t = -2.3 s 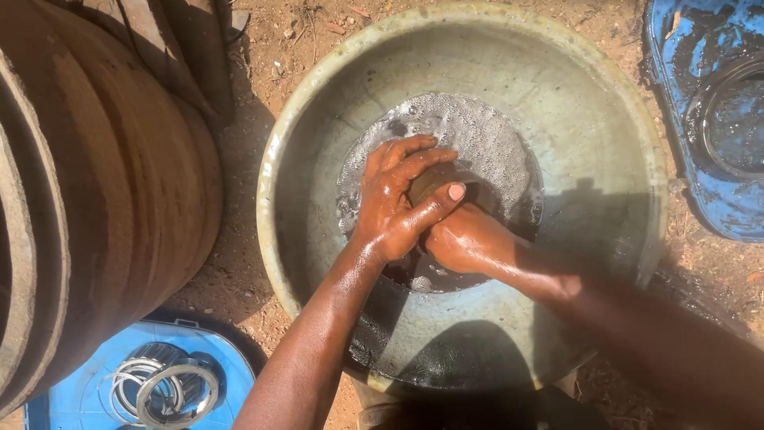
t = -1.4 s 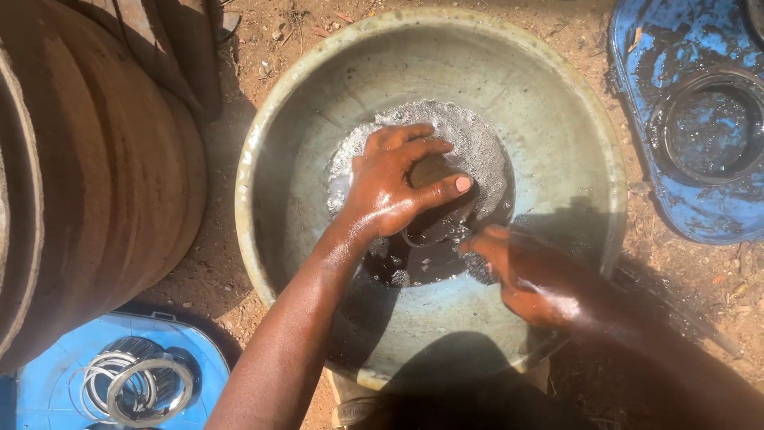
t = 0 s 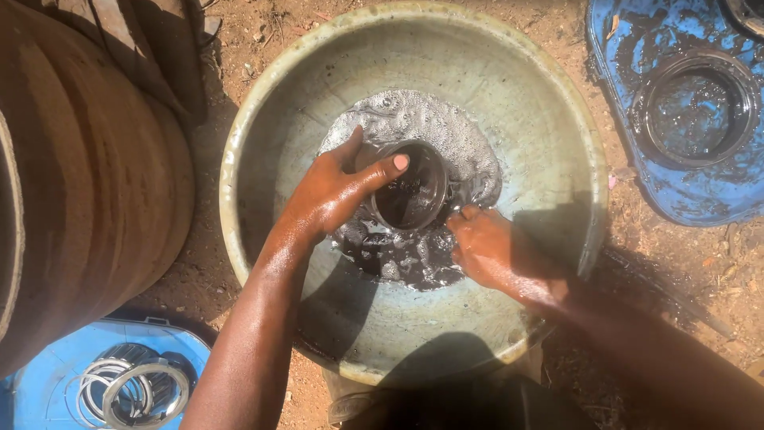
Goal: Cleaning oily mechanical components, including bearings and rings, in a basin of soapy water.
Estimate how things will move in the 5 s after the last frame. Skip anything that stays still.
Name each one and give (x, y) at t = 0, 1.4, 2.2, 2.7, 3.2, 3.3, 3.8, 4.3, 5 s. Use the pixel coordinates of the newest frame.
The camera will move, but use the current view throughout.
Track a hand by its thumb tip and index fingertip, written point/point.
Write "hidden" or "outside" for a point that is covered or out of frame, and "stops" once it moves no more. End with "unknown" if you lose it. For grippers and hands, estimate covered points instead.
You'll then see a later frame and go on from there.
dark metal cylindrical sleeve: (407, 185) (419, 180) (431, 190) (441, 184) (437, 183) (430, 188) (448, 183) (408, 203) (429, 223)
small dark scouring pad: hidden (405, 227) hidden hidden (421, 219) (415, 209) (457, 194) (495, 181) hidden
left hand: (400, 176)/(356, 136) (432, 176)/(420, 142) (433, 202)/(390, 143) (453, 193)/(421, 144) (447, 173)/(416, 137) (426, 162)/(395, 135) (465, 209)/(427, 139) (384, 198)/(384, 157) (433, 243)/(420, 176)
right hand: (462, 254)/(463, 231) (419, 236)/(414, 236) (398, 240)/(397, 220) (425, 254)/(417, 241) (417, 249)/(399, 215) (418, 233)/(396, 193) (444, 222)/(432, 216) (500, 204)/(480, 177) (479, 229)/(467, 201)

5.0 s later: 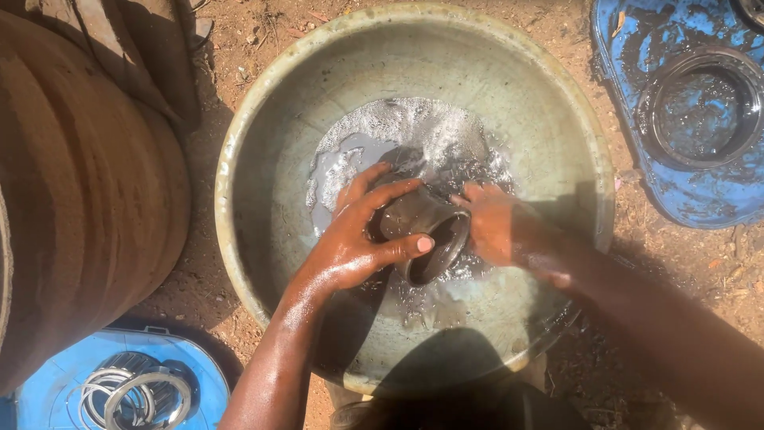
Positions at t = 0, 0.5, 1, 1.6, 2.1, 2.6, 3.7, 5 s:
dark metal cylindrical sleeve: (423, 232) (399, 227) (403, 219) (417, 223) (424, 216) (434, 213) (431, 208) (391, 231)
left hand: (428, 252)/(412, 183) (390, 219)/(388, 174) (409, 228)/(401, 179) (437, 235)/(427, 188) (436, 220)/(424, 181) (455, 232)/(443, 185) (455, 234)/(420, 174) (401, 228)/(374, 184)
right hand: (473, 232)/(461, 204) (480, 220)/(466, 202) (425, 273)/(402, 259) (434, 272)/(408, 261) (422, 263)/(405, 248) (430, 251)/(427, 236) (445, 206)/(422, 188) (476, 219)/(458, 211)

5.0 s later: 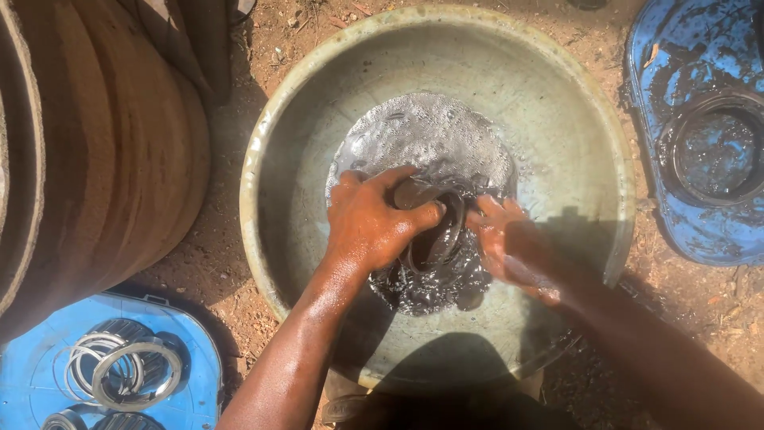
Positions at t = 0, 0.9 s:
left hand: (443, 218)/(416, 173) (420, 195)/(402, 158)
right hand: (499, 224)/(479, 214) (489, 227)/(476, 194)

